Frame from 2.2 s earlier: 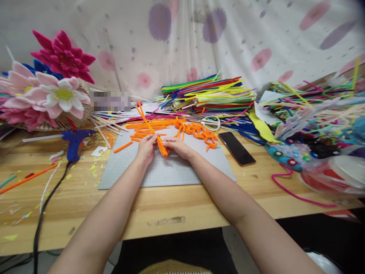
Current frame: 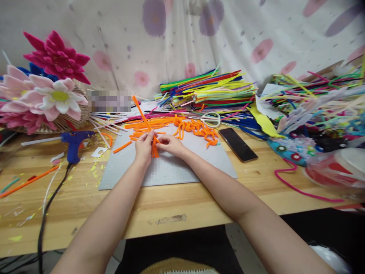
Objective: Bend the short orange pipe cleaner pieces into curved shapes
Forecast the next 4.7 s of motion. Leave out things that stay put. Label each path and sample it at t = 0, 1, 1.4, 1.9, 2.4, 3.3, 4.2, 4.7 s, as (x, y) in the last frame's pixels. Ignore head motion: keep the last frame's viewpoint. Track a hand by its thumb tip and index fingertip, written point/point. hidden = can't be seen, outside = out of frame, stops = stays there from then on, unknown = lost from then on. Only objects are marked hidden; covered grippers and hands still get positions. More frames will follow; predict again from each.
left hand: (154, 130)/(155, 134) (148, 128)/(150, 132) (159, 136)/(158, 139) (161, 138)/(157, 142) (163, 137)/(160, 139) (162, 139)/(158, 135) (162, 138)/(157, 132) (163, 136)/(164, 137)
right hand: (154, 144)/(160, 147) (156, 144)/(161, 147) (160, 145)/(163, 147) (160, 142)/(162, 143) (159, 141)/(163, 141) (159, 144)/(163, 142) (159, 144)/(164, 145) (168, 130)/(171, 133)

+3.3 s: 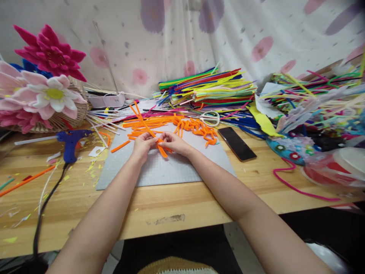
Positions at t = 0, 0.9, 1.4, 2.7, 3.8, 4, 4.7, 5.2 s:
orange pipe cleaner bundle: (157, 140) (156, 139) (157, 138) (166, 138) (163, 136) (164, 136) (164, 139) (163, 133)
left hand: (160, 138)/(156, 134) (161, 137)/(155, 131) (161, 136)/(162, 136) (168, 139)/(169, 142) (163, 136)/(165, 136) (162, 136)/(163, 136) (165, 138)/(166, 139) (165, 137)/(166, 139)
right hand: (157, 144)/(161, 141) (157, 143)/(162, 144) (167, 129)/(169, 132) (164, 132)/(172, 135) (164, 133)/(163, 133) (162, 132)/(164, 134) (164, 134)/(168, 136) (164, 134)/(165, 132)

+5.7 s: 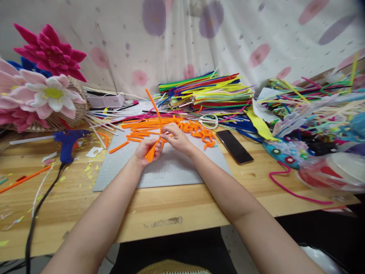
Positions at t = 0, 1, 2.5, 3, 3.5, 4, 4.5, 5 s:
orange pipe cleaner bundle: (159, 139) (162, 137) (169, 137) (168, 138) (161, 143) stops
left hand: (159, 140)/(160, 141) (164, 136)/(162, 136) (166, 139)/(169, 136) (171, 147)/(171, 151) (159, 138)/(156, 144) (160, 138)/(157, 141) (163, 141)/(160, 141) (165, 141)/(163, 139)
right hand: (160, 135)/(163, 137) (165, 132)/(163, 132) (171, 128)/(172, 128) (166, 126)/(168, 130) (159, 144)/(162, 148) (160, 146)/(160, 144) (163, 146)/(164, 144) (165, 144)/(167, 139)

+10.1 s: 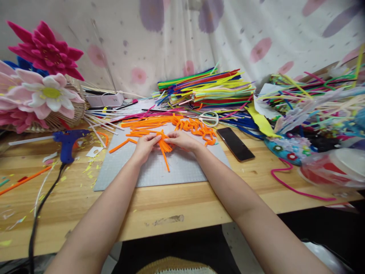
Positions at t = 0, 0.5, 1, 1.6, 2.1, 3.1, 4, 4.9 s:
left hand: (163, 138)/(163, 138) (161, 133)/(161, 135) (159, 133)/(160, 133) (158, 132)/(156, 137) (162, 137)/(158, 142) (159, 131)/(155, 139) (161, 139)/(153, 144) (159, 132)/(155, 142)

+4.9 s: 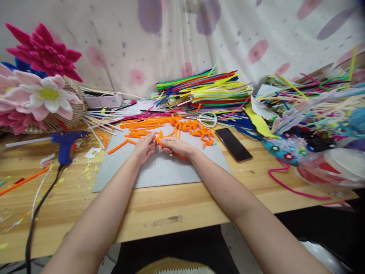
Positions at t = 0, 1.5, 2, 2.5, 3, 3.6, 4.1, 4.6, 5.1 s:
orange pipe cleaner bundle: (159, 140) (156, 138) (155, 139) (168, 140) (168, 141) (169, 138) (167, 136) stops
left hand: (157, 132)/(154, 143) (153, 130)/(149, 139) (157, 131)/(161, 135) (169, 142)/(172, 143) (168, 144)/(174, 144) (169, 138)/(172, 144) (169, 138)/(169, 145) (169, 139)/(171, 141) (168, 142)/(170, 142)
right hand: (159, 141)/(161, 148) (158, 140)/(160, 147) (166, 133)/(165, 135) (165, 131)/(167, 136) (168, 132)/(168, 136) (168, 128)/(169, 131) (168, 137)/(169, 140) (166, 133)/(174, 138) (167, 134)/(171, 139)

